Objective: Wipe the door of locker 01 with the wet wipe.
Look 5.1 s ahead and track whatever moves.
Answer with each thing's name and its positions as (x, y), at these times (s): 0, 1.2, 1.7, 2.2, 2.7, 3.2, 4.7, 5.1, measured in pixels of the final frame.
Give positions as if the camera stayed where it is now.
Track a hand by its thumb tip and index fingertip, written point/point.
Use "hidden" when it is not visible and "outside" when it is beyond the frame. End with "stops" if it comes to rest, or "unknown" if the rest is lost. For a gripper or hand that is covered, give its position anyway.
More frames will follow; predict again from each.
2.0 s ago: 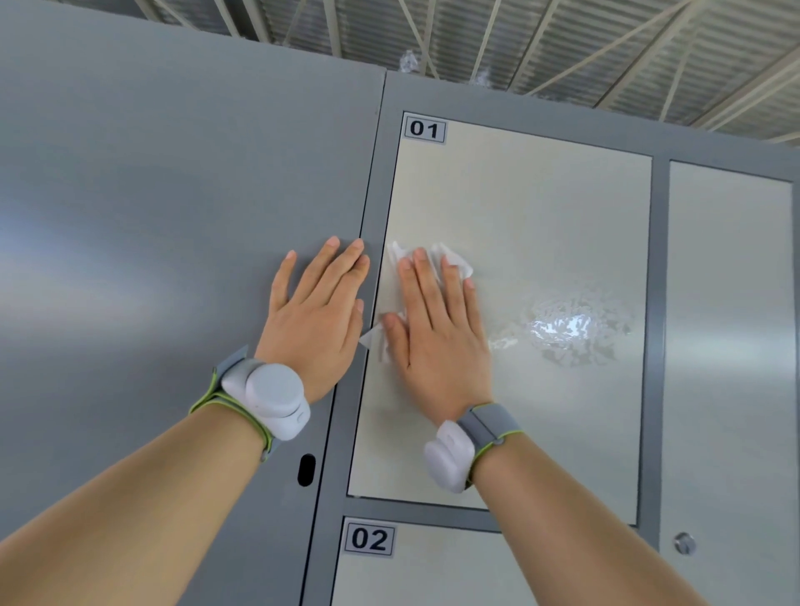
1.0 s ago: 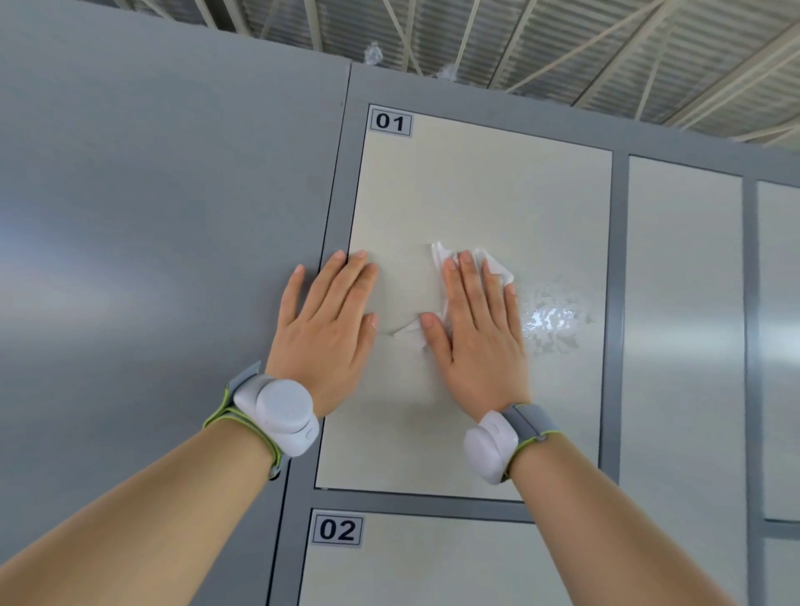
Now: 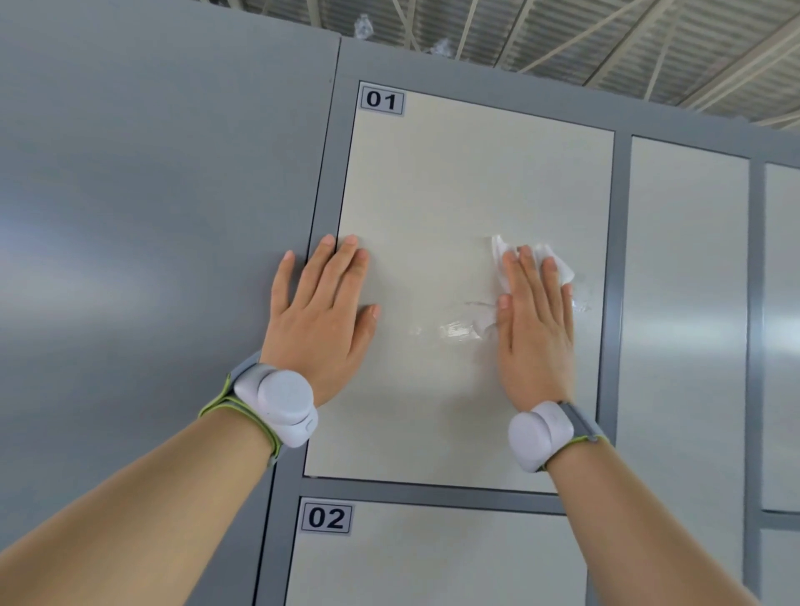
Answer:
white wet wipe: (525, 277) (565, 275) (512, 302) (574, 303) (510, 330) (533, 339) (518, 377) (487, 386)
left hand: (366, 299)/(350, 249) (367, 301)/(349, 250) (381, 302)/(349, 248) (392, 339)/(369, 275) (391, 339)/(366, 275) stops
right hand: (514, 295)/(515, 251) (535, 298)/(550, 254) (491, 331)/(497, 284) (538, 327)/(563, 285) (489, 360)/(497, 312) (508, 365)/(521, 321) (489, 406)/(503, 358) (473, 420)/(468, 371)

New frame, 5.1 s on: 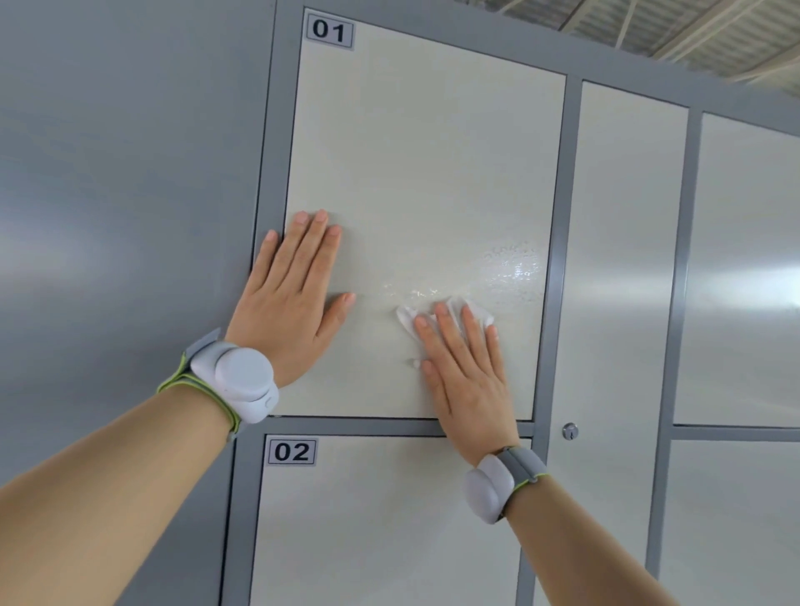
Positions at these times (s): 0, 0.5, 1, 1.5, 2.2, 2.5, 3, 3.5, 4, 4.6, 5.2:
white wet wipe: (444, 326) (437, 323) (454, 297) (382, 351) (391, 315) (365, 337) (348, 311) (352, 295) (316, 375) (321, 366) (293, 456)
left hand: (345, 285)/(323, 221) (330, 313)/(311, 252) (329, 314)/(312, 251) (301, 324)/(286, 263) (268, 324)/(261, 267) (265, 324)/(258, 267) (256, 329)/(253, 273) (246, 328)/(254, 274) (247, 329)/(255, 275) (246, 331)/(254, 277) (249, 392)/(255, 335)
right hand: (430, 358)/(426, 313) (414, 363)/(418, 314) (424, 331)/(440, 278) (372, 391)/(360, 346) (367, 355)/(368, 303) (355, 378)/(343, 331) (331, 352)/(329, 302) (340, 331)/(334, 283) (321, 411)/(291, 381) (352, 386)/(305, 365) (332, 472)/(288, 453)

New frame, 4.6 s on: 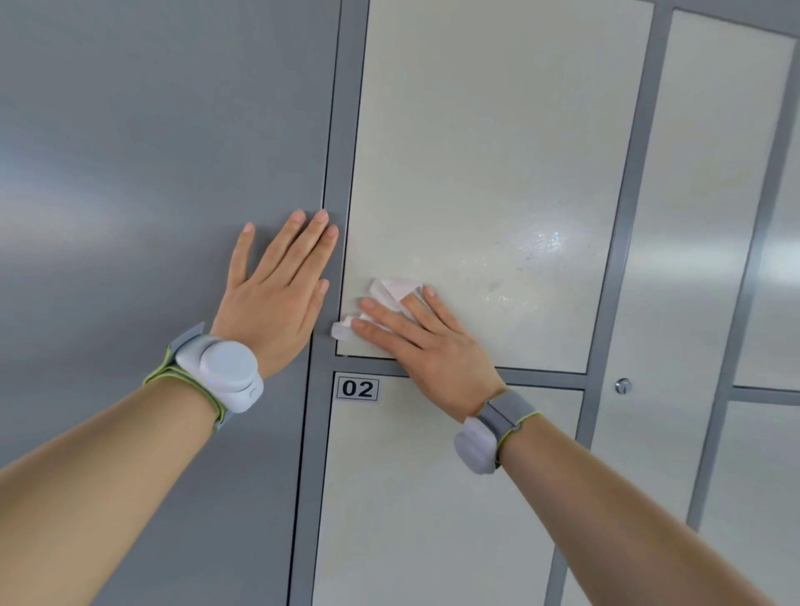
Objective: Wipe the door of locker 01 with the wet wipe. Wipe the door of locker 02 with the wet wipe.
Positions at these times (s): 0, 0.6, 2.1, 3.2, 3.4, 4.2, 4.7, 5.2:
white wet wipe: (381, 312) (357, 393) (386, 402) (406, 440) (423, 410) (449, 397) (510, 397) (506, 398)
left hand: (316, 276)/(322, 224) (318, 333)/(323, 281) (340, 358)/(347, 309) (348, 363)/(345, 309) (351, 366)/(360, 316) (377, 381)/(381, 333) stops
right hand: (411, 332)/(367, 311) (392, 409)/(352, 390) (382, 437)/(375, 395) (402, 472)/(387, 435) (418, 442)/(407, 403) (433, 425)/(435, 382) (476, 414)/(509, 379) (472, 417)/(503, 377)

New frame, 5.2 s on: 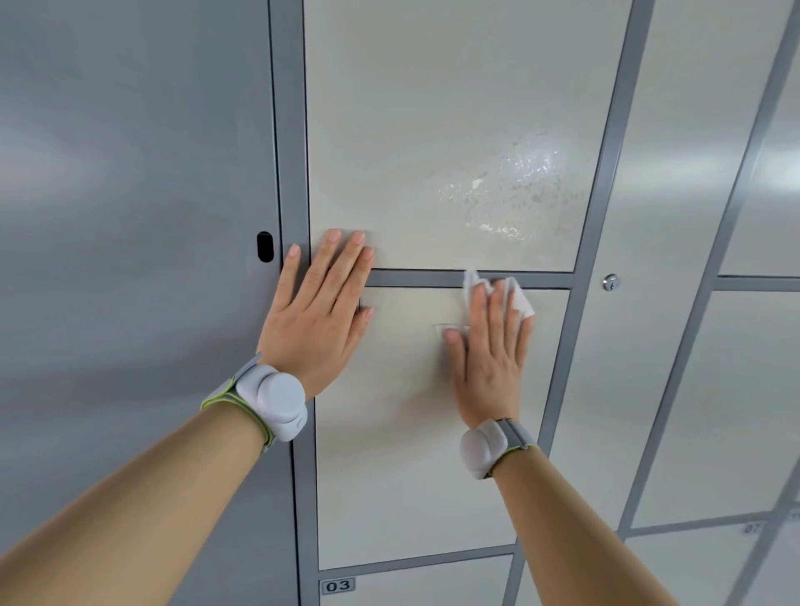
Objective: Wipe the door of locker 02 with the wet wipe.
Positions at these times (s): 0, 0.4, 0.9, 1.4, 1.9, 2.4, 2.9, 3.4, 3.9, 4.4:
white wet wipe: (492, 302) (485, 304) (541, 303) (520, 305) (542, 300) (532, 363) (517, 332) (489, 340) (447, 382) (454, 353)
left hand: (361, 295)/(355, 241) (372, 296)/(359, 242) (401, 317)/(403, 262) (405, 316)/(401, 263) (407, 318)/(402, 263) (410, 318)/(401, 262) (412, 320)/(400, 263) (407, 319)/(400, 263) (394, 347)/(389, 287) (391, 366)/(364, 291)
right hand: (459, 324)/(490, 282) (450, 328)/(483, 288) (500, 319)/(544, 286) (481, 326)/(518, 291) (499, 309)/(551, 286) (495, 365)/(542, 348) (478, 346)/(524, 317) (459, 368)/(479, 320) (444, 412)/(436, 372) (452, 383)/(442, 347)

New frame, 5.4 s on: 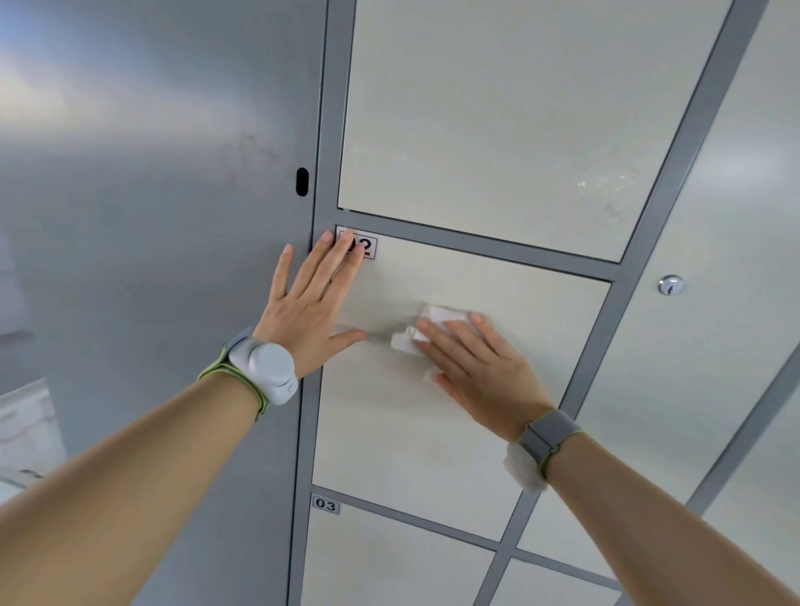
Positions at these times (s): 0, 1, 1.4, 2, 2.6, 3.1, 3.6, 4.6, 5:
white wet wipe: (432, 334) (410, 342) (419, 289) (400, 316) (376, 338) (379, 288) (360, 308) (356, 340) (357, 375)
left hand: (360, 330)/(351, 242) (334, 330)/(332, 244) (326, 324)/(328, 245) (324, 324)/(328, 245) (320, 331)/(321, 249) (319, 334)/(319, 248) (316, 343)/(318, 249) stops
right hand: (434, 365)/(423, 326) (413, 371)/(403, 334) (412, 323)/(411, 281) (396, 350)/(389, 309) (377, 367)/(355, 334) (375, 316)/(368, 276) (361, 337)/(343, 299) (356, 368)/(338, 334) (362, 396)/(337, 372)

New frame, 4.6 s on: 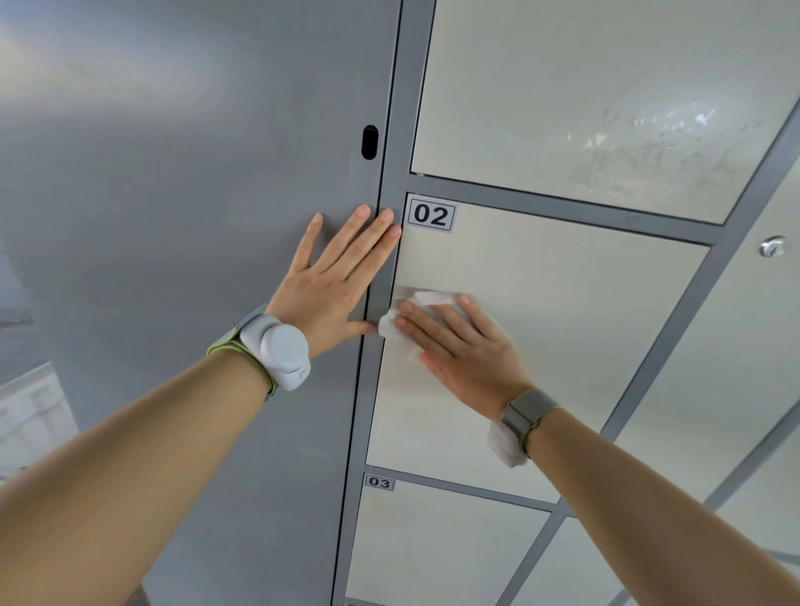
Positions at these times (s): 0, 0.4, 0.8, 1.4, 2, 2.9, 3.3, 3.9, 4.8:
white wet wipe: (421, 319) (420, 355) (451, 307) (464, 319) (464, 350) (517, 317) (571, 296) (573, 284) (608, 294)
left hand: (372, 324)/(384, 222) (369, 325)/(385, 221) (368, 325)/(384, 221) (367, 326)/(383, 221) (371, 318)/(385, 219) (427, 316)/(450, 240) (434, 316)/(451, 242) (471, 309)/(491, 241) (476, 314)/(494, 247)
right hand: (421, 347)/(403, 313) (425, 376)/(399, 353) (445, 337)/(431, 301) (466, 346)/(445, 317) (467, 373)/(444, 349) (500, 341)/(499, 304) (533, 313)/(568, 275) (530, 302)/(572, 263) (555, 304)/(617, 279)

